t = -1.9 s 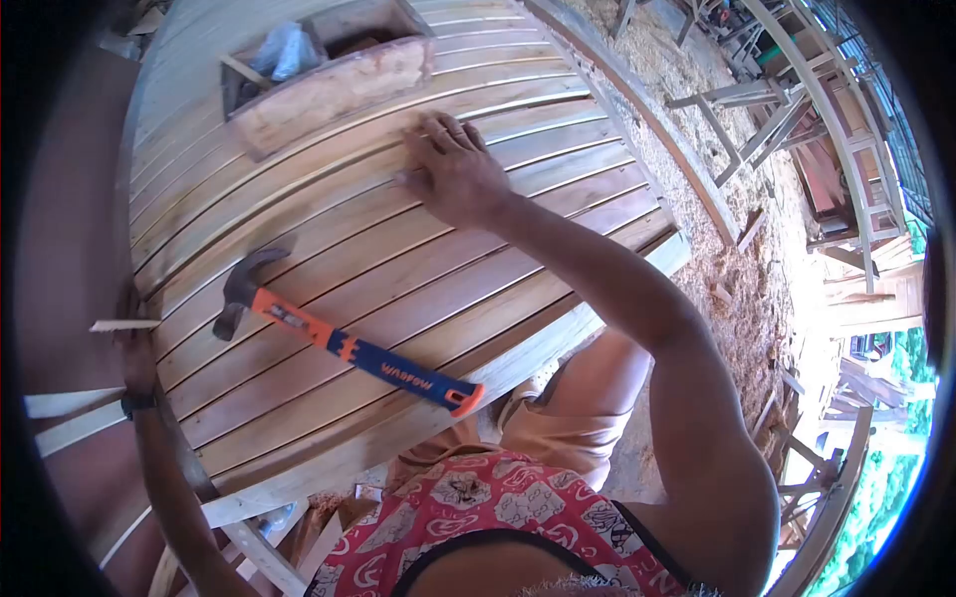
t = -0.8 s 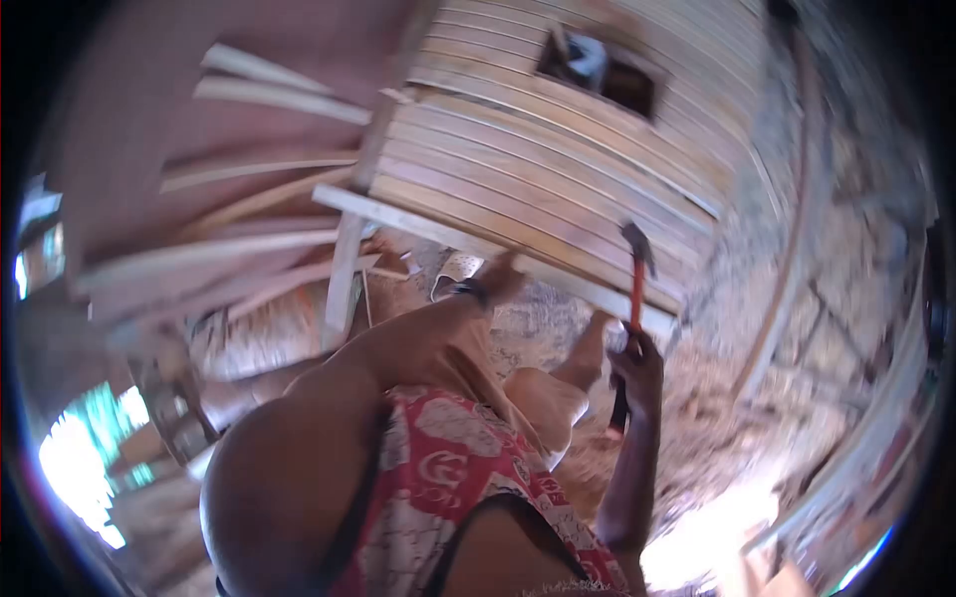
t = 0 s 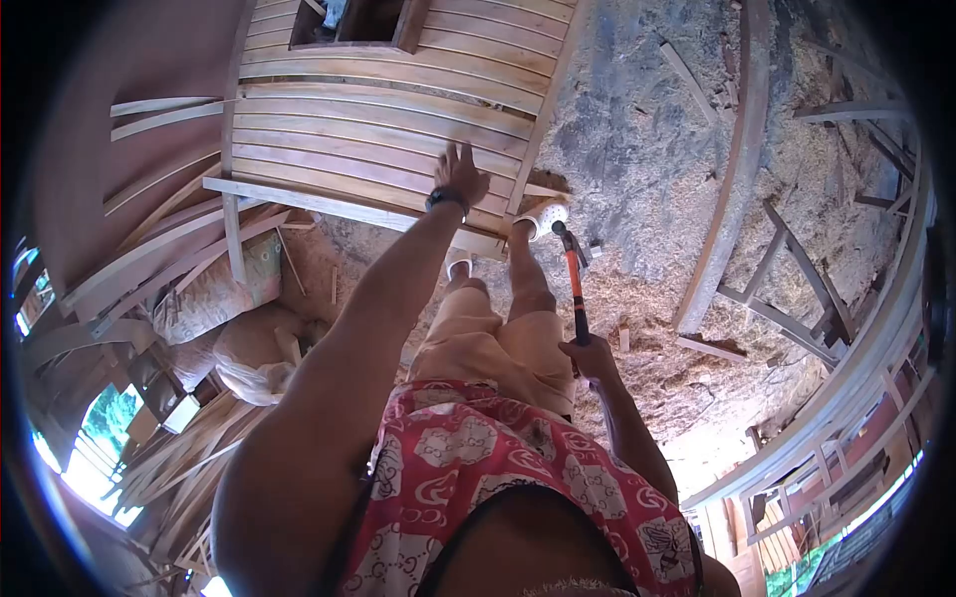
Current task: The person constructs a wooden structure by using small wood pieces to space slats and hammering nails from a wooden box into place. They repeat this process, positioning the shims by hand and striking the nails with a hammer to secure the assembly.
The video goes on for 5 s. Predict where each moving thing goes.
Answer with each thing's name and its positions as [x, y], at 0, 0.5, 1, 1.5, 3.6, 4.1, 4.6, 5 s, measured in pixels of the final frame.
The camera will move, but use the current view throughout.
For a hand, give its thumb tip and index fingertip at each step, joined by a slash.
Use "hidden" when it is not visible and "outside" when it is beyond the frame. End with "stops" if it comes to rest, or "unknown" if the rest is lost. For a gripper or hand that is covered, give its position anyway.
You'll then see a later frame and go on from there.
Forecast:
orange and blue claw hammer: [577, 293] [626, 273] [595, 119] [594, 170] hidden [586, 153] [612, 169] [618, 170]
left hand: [490, 175]/[465, 140] [473, 121]/[473, 70] [469, 115]/[469, 75] [464, 115]/[469, 74] unknown
right hand: [560, 343]/[570, 352] [603, 343]/[629, 311] [633, 144]/[651, 138] [593, 244]/[609, 230] unknown

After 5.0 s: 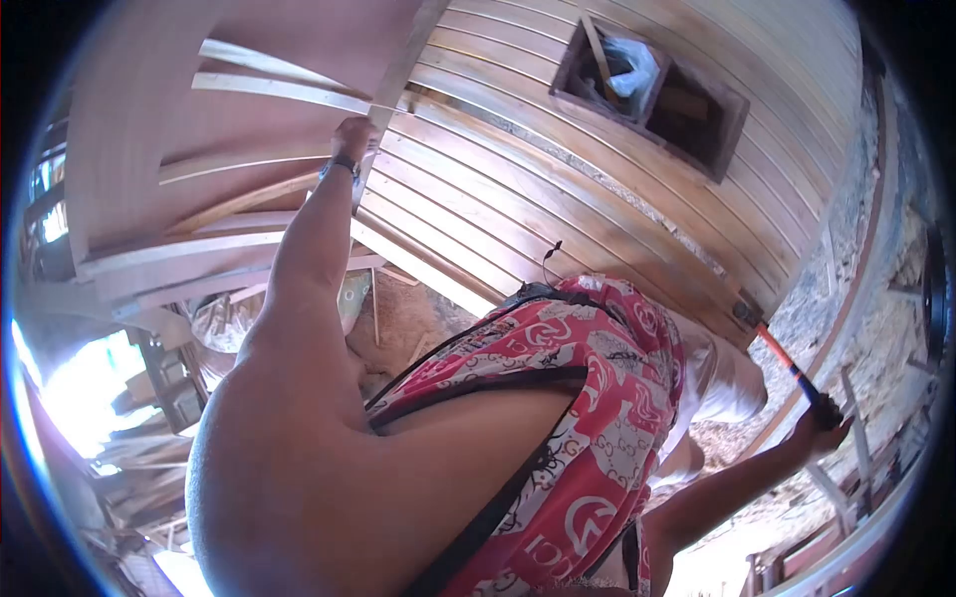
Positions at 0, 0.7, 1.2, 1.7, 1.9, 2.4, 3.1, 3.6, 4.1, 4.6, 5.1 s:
orange and blue claw hammer: [789, 366] [793, 367] [791, 358] [768, 337] [772, 367] [720, 426] [739, 428] [734, 430] [738, 426] [749, 421] [769, 380]
small flat wooden shim: [376, 106] [337, 89] [561, 107] [701, 233] [730, 278] [743, 310] [725, 301] [710, 292] [712, 307] [724, 316] [730, 293]
left hand: [375, 127]/[372, 129] [324, 61]/[331, 76] [566, 114]/[569, 118] [710, 256]/[709, 252] [731, 304]/[733, 297] [750, 334]/[746, 324] [734, 320]/[736, 312] [724, 318]/[731, 315] [724, 322]/[733, 320] [733, 334]/[738, 329] [732, 324]/[749, 314]
right hand: [848, 417]/[838, 416] [851, 411]/[841, 412] [851, 417]/[843, 397] [792, 348]/[791, 344] [804, 401]/[789, 383] [736, 463]/[736, 443] [769, 469]/[763, 453] [762, 473]/[757, 459] [771, 468]/[764, 452] [786, 463]/[776, 448] [811, 417]/[797, 399]

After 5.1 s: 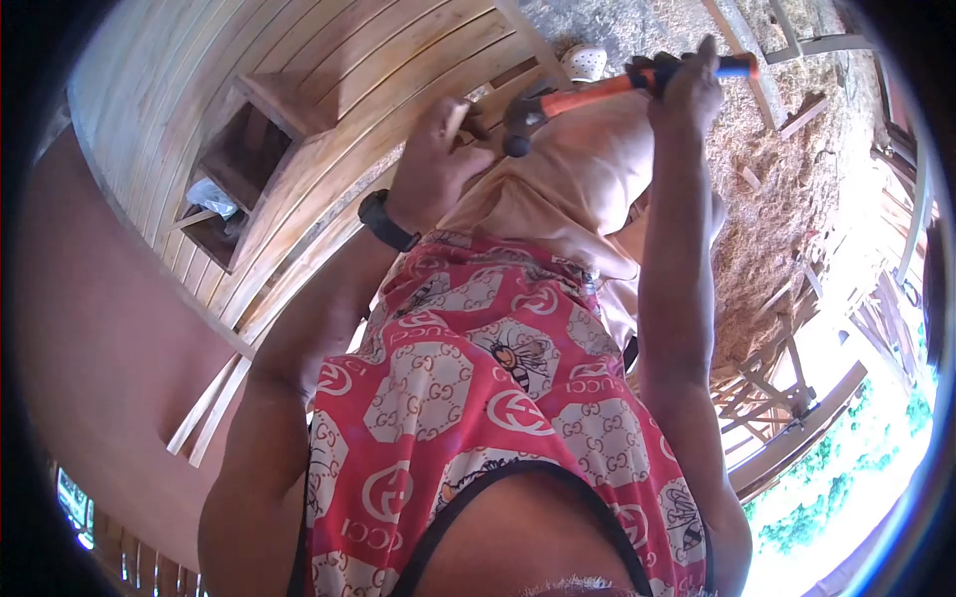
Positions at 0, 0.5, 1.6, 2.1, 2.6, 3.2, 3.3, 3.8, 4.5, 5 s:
orange and blue claw hammer: [624, 84] [618, 52] [583, 68] [561, 76] [542, 80] [537, 38] [553, 41] [540, 67] [545, 7] outside
small flat wooden shim: [454, 122] [492, 98] [499, 97] [476, 96] [477, 96] [478, 86] [487, 87] [427, 103] [395, 149] [401, 154]
left hand: [478, 146]/[479, 112] [541, 104]/[520, 83] [527, 96]/[506, 88] [519, 103]/[503, 89] [524, 99]/[503, 95] [522, 89]/[496, 78] [527, 86]/[500, 75] [450, 110]/[439, 99] [434, 144]/[423, 126] [432, 162]/[425, 136]
right hand: [713, 42]/[677, 50] [670, 1]/[653, 19] outside outside unknown

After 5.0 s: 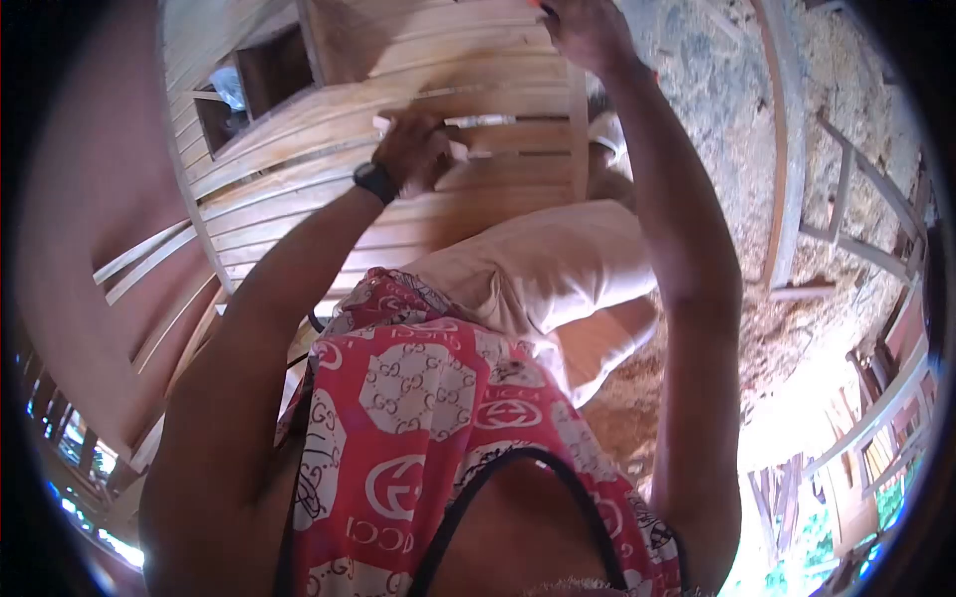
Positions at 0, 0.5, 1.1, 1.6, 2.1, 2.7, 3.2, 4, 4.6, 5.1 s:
orange and blue claw hammer: [544, 10] hidden hidden [567, 46] [567, 46] [567, 46] [567, 46] [671, 154] [641, 219] [646, 187]
small flat wooden shim: [421, 137] [424, 135] [438, 136] [451, 137] hidden hidden hidden hidden hidden hidden
thin wood sliver: hidden hidden hidden [579, 163] [547, 178] [526, 176] stops
long wooden slat: [356, 161] [356, 161] [356, 161] [363, 161] [360, 165] [356, 167] [356, 166] [378, 159] [364, 164] [363, 162]
left hand: [445, 159]/[452, 133] [451, 153]/[453, 119] [482, 123]/[480, 82] [479, 146]/[470, 120] [481, 153]/[470, 123] [478, 159]/[466, 131] [480, 162]/[473, 128] [478, 159]/[481, 131] [480, 162]/[483, 137] [484, 161]/[487, 137]
right hand: [548, 18]/outside [474, 142]/[473, 128] [572, 131]/[566, 113] [601, 177]/[598, 167] [573, 184]/[566, 180] [539, 187]/[536, 178] [624, 154]/[615, 108] [653, 174]/[667, 175] [639, 216]/[655, 216] [654, 196]/[669, 195]

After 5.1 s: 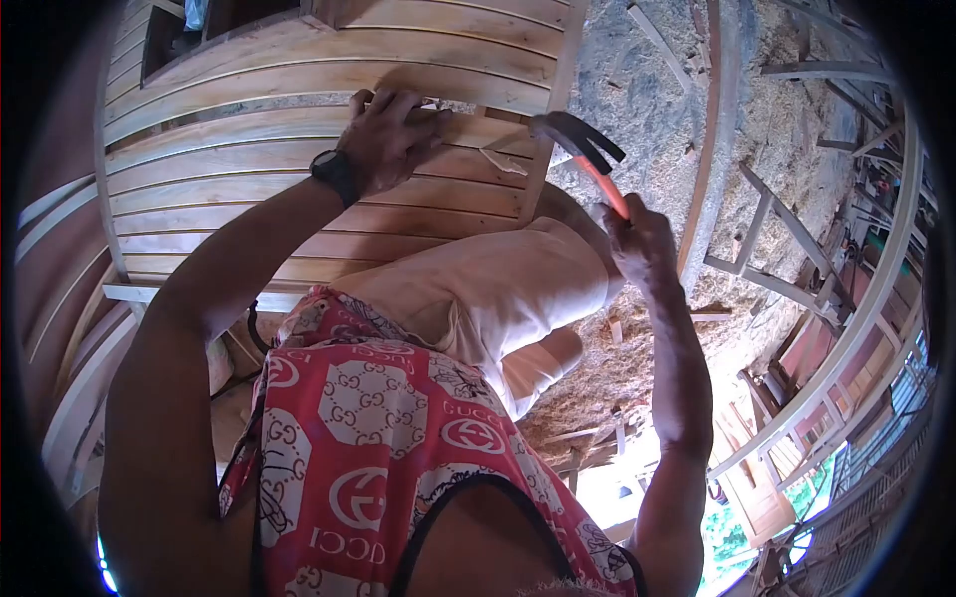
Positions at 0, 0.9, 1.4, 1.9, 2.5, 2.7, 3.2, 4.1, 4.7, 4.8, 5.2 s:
orange and blue claw hammer: [612, 197] [616, 193] [619, 186] [619, 132] [374, 76] [390, 102] [501, 86] [298, 66] [432, 147] [360, 155] [450, 152]
small flat wooden shim: hidden hidden hidden [481, 44] [433, 10] [430, 9] [429, 16] [452, 28] [468, 92] [462, 93] [473, 91]
long wooden slat: [306, 121] [305, 125] [292, 126] [292, 126] [292, 126] [292, 126] [292, 126] [305, 124] [310, 109] [303, 97] [303, 97]
left hand: [438, 146]/[447, 121] [438, 144]/[445, 117] [471, 166]/[482, 145] [481, 104]/[487, 88] [430, 29]/[415, 4] [436, 22]/outside [435, 30]/[416, 10] [442, 42]/[441, 10] [455, 107]/[447, 81] [451, 108]/[442, 81] [454, 106]/[443, 72]
right hand: [605, 209]/[619, 210] [604, 206]/[615, 203] [612, 225]/[618, 192] [649, 190]/[652, 152] [340, 125]/[361, 90] [315, 146]/[334, 109] [301, 185]/[368, 166] [587, 262]/[612, 213] [555, 93]/[555, 34] [521, 77]/[506, 18] [435, 35]/[484, 82]

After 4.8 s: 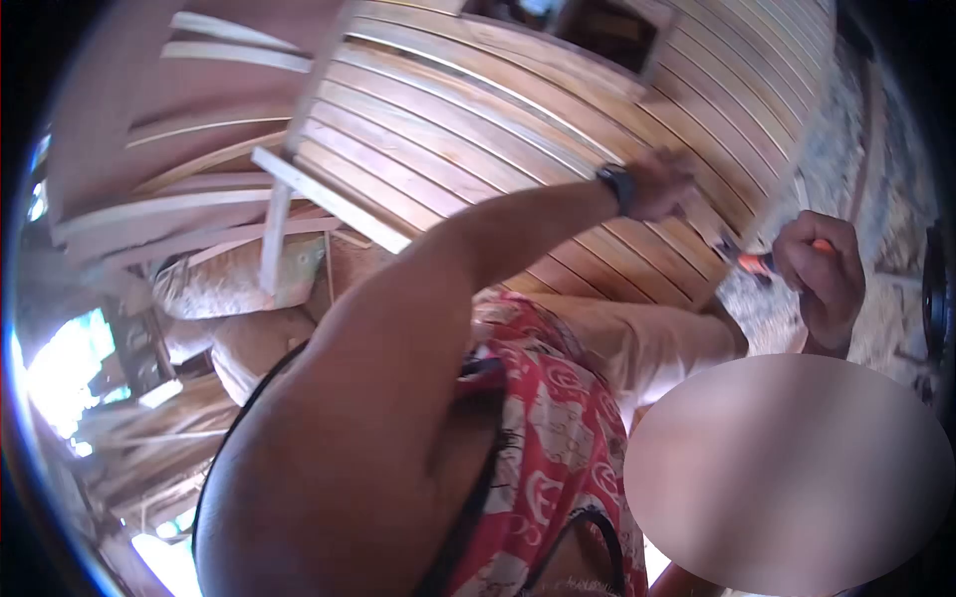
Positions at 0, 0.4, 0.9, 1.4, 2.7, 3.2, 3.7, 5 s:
orange and blue claw hammer: [766, 264] [751, 272] [808, 406] [782, 440] [772, 482] [746, 376] [742, 360] [735, 335]
small flat wooden shim: [693, 209] [697, 211] [678, 206] [675, 206] [689, 234] [686, 228] [649, 190] [687, 196]
long wooden slat: [523, 127] [523, 127] [523, 127] [523, 127] [553, 128] [551, 125] [530, 109] [534, 111]
left hand: [680, 215]/[685, 192] [679, 214]/[684, 184] [674, 209]/[692, 190] [671, 211]/[692, 194] [692, 236]/[708, 242] [695, 243]/[702, 236] [667, 207]/[674, 182] [674, 212]/[697, 201]
right hand: [793, 257]/[797, 221] [746, 189]/[749, 230] [835, 453]/[839, 435] [798, 523]/[796, 505] [696, 528]/[740, 512] [717, 383]/[724, 375] [723, 364]/[728, 358] [708, 346]/[713, 349]

